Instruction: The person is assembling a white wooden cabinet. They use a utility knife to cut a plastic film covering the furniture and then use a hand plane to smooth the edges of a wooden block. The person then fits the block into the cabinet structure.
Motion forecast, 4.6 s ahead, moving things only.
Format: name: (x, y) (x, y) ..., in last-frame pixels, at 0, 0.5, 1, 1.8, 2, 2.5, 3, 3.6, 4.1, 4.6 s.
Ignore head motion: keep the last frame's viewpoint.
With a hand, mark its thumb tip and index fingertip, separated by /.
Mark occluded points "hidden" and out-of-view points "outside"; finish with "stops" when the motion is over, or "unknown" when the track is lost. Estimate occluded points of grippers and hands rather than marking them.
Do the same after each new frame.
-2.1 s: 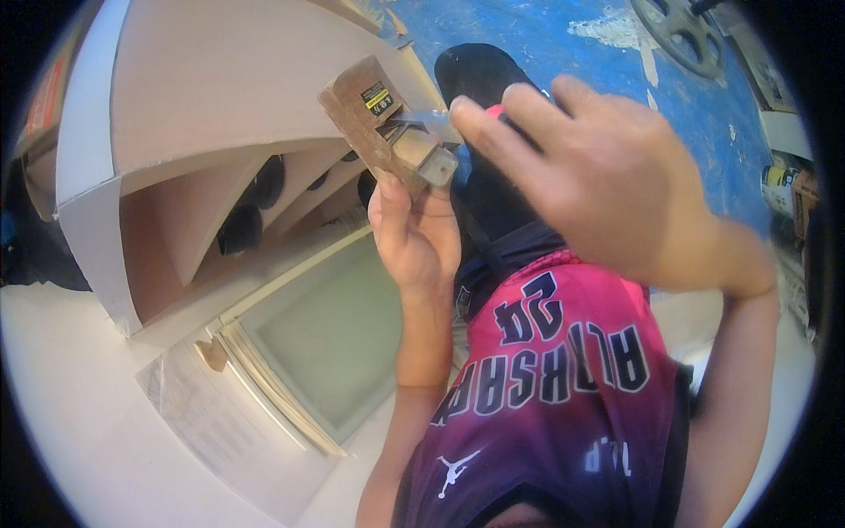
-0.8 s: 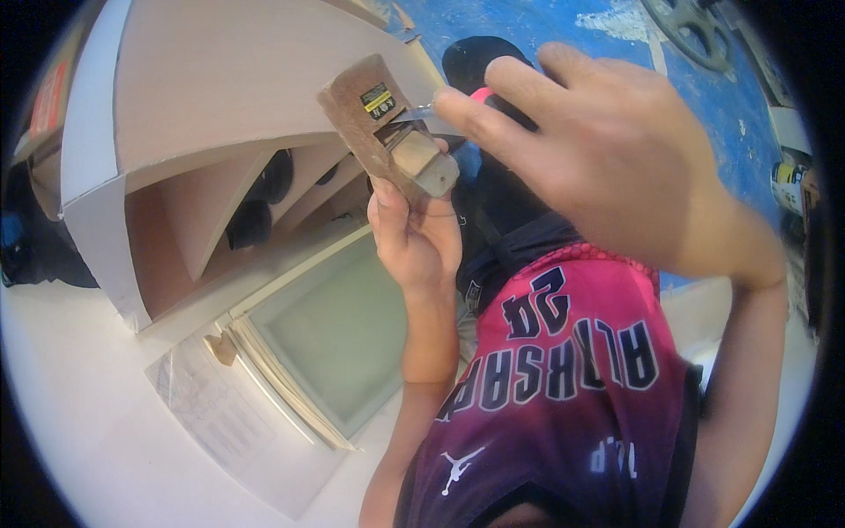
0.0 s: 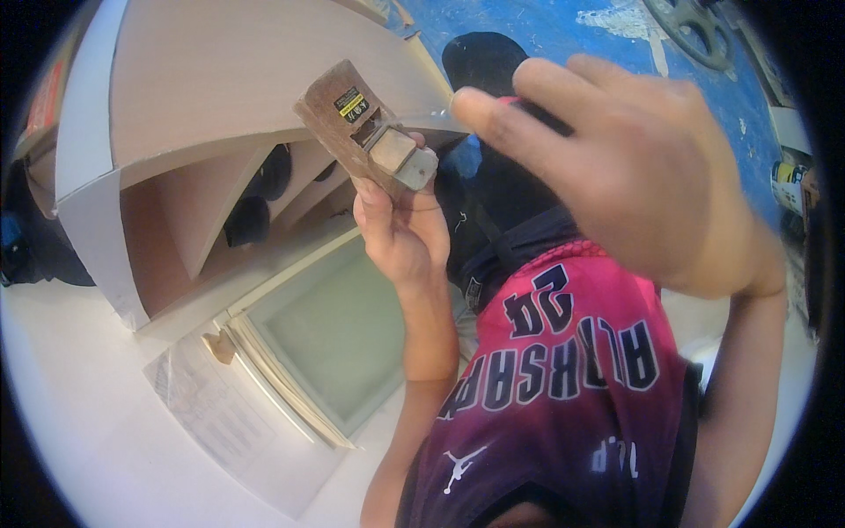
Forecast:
small wooden hand plane: (366, 129) (375, 126) (370, 131) (379, 135) (379, 134) (392, 133) (383, 137) (387, 137) (421, 119) (446, 114)
pink and black utility knife: (507, 102) (495, 97) (495, 88) (510, 99) (484, 97) (501, 106) (499, 110) (499, 106) (573, 62) (521, 143)
left hand: (355, 194)/(372, 135) (358, 190)/(368, 133) (344, 199)/(366, 135) (349, 200)/(371, 138) (350, 201)/(370, 140) (362, 194)/(388, 138) (348, 198)/(363, 140) (359, 198)/(368, 143) (444, 169)/(352, 138) (466, 164)/(377, 129)
right hand: (558, 159)/(477, 106) (550, 144)/(474, 97) (545, 133)/(486, 95) (562, 137)/(495, 99) (532, 136)/(471, 102) (547, 142)/(483, 109) (547, 145)/(481, 109) (549, 143)/(479, 107) (554, 81)/(536, 56) (482, 102)/(464, 96)

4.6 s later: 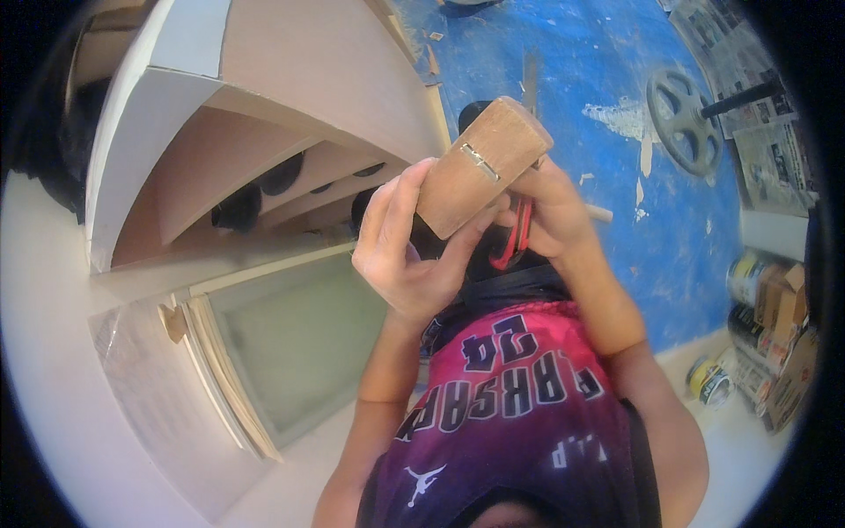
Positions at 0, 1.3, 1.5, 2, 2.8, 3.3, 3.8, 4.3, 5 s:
small wooden hand plane: (481, 166) (505, 162) (561, 150) (575, 155) (601, 170) (553, 129) (528, 114) (509, 104) (516, 112)
pink and black utility knife: (524, 205) (658, 164) (687, 207) (631, 164) (636, 186) (658, 179) (642, 159) (605, 141) (596, 141)
left hand: (480, 210)/(428, 160) (492, 194)/(458, 154) (540, 178)/(522, 133) (560, 183)/(549, 143) (585, 189)/(577, 153) (518, 139)/(545, 131) (490, 129)/(524, 119) (473, 125)/(508, 115) (479, 131)/(509, 124)
right hand: (504, 165)/(491, 156) (626, 190)/(632, 153) (643, 228)/(679, 185) (628, 218)/(656, 187) (644, 229)/(644, 219) (638, 200)/(646, 178) (641, 192)/(652, 146) (654, 179)/(619, 123) (638, 177)/(612, 128)

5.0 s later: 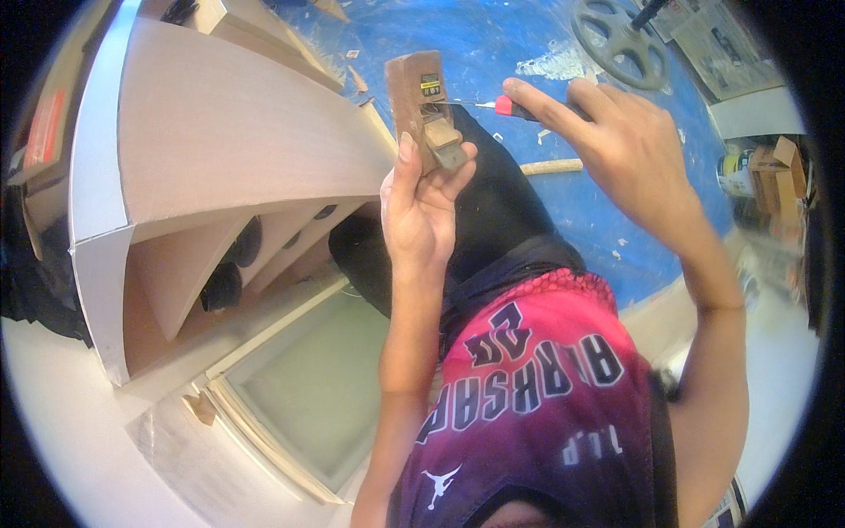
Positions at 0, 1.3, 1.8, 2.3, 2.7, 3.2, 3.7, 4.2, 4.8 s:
small wooden hand plane: (424, 111) (456, 143) (448, 135) (420, 129) (429, 143) (416, 134) (408, 143) (399, 126) (394, 126)
pink and black utility knife: (508, 107) (551, 132) (568, 122) (524, 127) (521, 140) (527, 128) (518, 141) (479, 99) (453, 126)
left hand: (393, 146)/(424, 124) (401, 160)/(445, 138) (395, 163)/(441, 137) (393, 166)/(427, 136) (389, 177)/(427, 150) (392, 174)/(427, 144) (367, 183)/(404, 144) (369, 171)/(404, 138) (389, 172)/(418, 148)
right hand: (570, 125)/(518, 87) (599, 140)/(556, 112) (599, 142)/(564, 102) (588, 150)/(530, 106) (584, 147)/(530, 119) (596, 143)/(542, 105) (578, 149)/(540, 119) (455, 147)/(440, 116) (441, 158)/(421, 146)

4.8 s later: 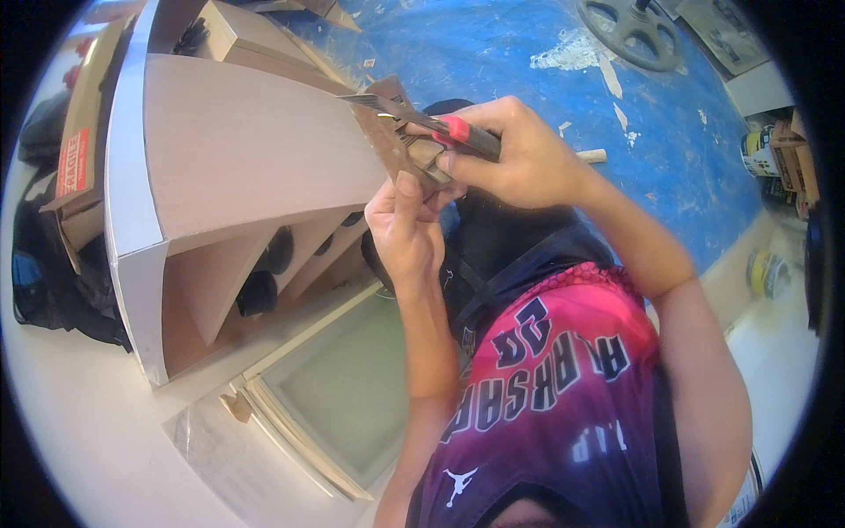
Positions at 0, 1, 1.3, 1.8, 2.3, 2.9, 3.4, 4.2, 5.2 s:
small wooden hand plane: (400, 135) (445, 142) (468, 142) (478, 128) (451, 134) (476, 146) (441, 144) (456, 149) (451, 176)
pink and black utility knife: (453, 129) (522, 114) (567, 132) (570, 127) (555, 117) (571, 115) (537, 116) (550, 56) (582, 16)
left hand: (398, 179)/(426, 153) (466, 191)/(411, 155) (499, 203)/(441, 156) (509, 192)/(449, 147) (493, 181)/(415, 146) (502, 192)/(437, 155) (463, 184)/(409, 152) (471, 187)/(428, 149) (469, 208)/(422, 183)
right hand: (443, 161)/(425, 152) (467, 152)/(450, 136) (497, 149)/(487, 139) (518, 137)/(501, 126) (504, 133)/(486, 131) (523, 134)/(512, 116) (469, 137)/(462, 98) (492, 72)/(505, 79) (538, 20)/(545, 21)

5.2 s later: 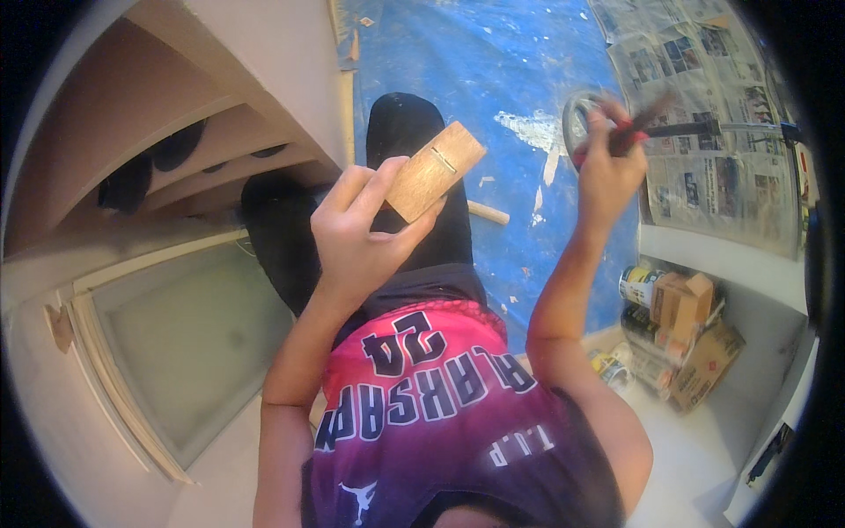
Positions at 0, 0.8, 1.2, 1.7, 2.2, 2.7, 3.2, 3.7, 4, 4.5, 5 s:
small wooden hand plane: (436, 170) (424, 144) (421, 142) (421, 145) (410, 139) (426, 134) (430, 134) (419, 123) (411, 59) outside outside
pink and black utility knife: (623, 137) (517, 188) (516, 189) (517, 191) (601, 168) (531, 187) (534, 192) (558, 185) (611, 151) (580, 93) (541, 60)
left hand: (428, 208)/(407, 159) (408, 187)/(392, 135) (406, 184)/(390, 133) (408, 185)/(390, 133) (393, 177)/(372, 129) (402, 173)/(389, 120) (406, 172)/(395, 120) (397, 158)/(388, 112) (363, 78)/(386, 66) outside outside
right hand: (591, 113)/(593, 117) (537, 225)/(531, 174) (539, 227)/(531, 176) (536, 228)/(526, 178) (595, 217)/(600, 162) (552, 231)/(547, 176) (555, 235)/(551, 179) (577, 229)/(578, 174) (593, 168)/(588, 144) (532, 47)/(584, 21) (525, 35)/(577, 22)

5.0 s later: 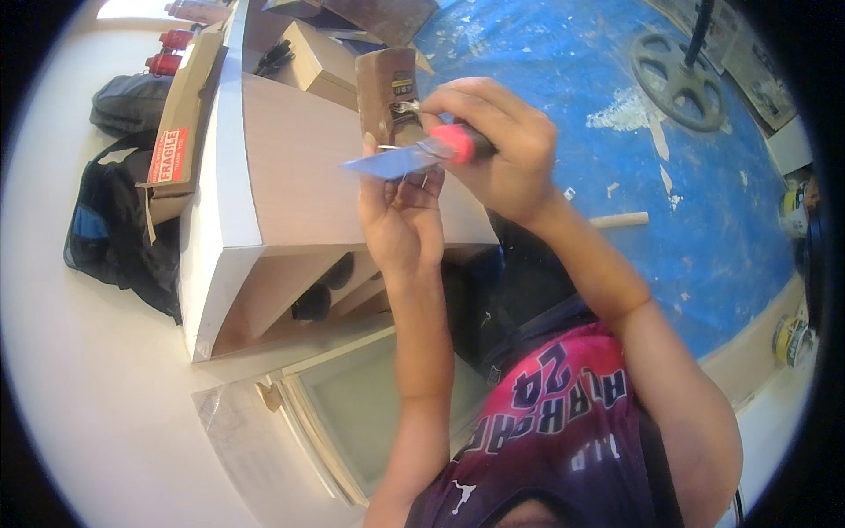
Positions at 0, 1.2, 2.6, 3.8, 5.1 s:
small wooden hand plane: (392, 108) (294, 351) (243, 294) (259, 278) (242, 296)
pink and black utility knife: (450, 145) (518, 155) (193, 198) (203, 194) (197, 179)
left hand: (354, 158)/(382, 136) (301, 385)/(290, 350) (233, 335)/(231, 302) (235, 331)/(243, 295) (227, 340)/(227, 306)
right hand: (434, 135)/(437, 103) (519, 163)/(515, 147) (196, 211)/(152, 174) (203, 213)/(154, 161) (206, 196)/(161, 155)

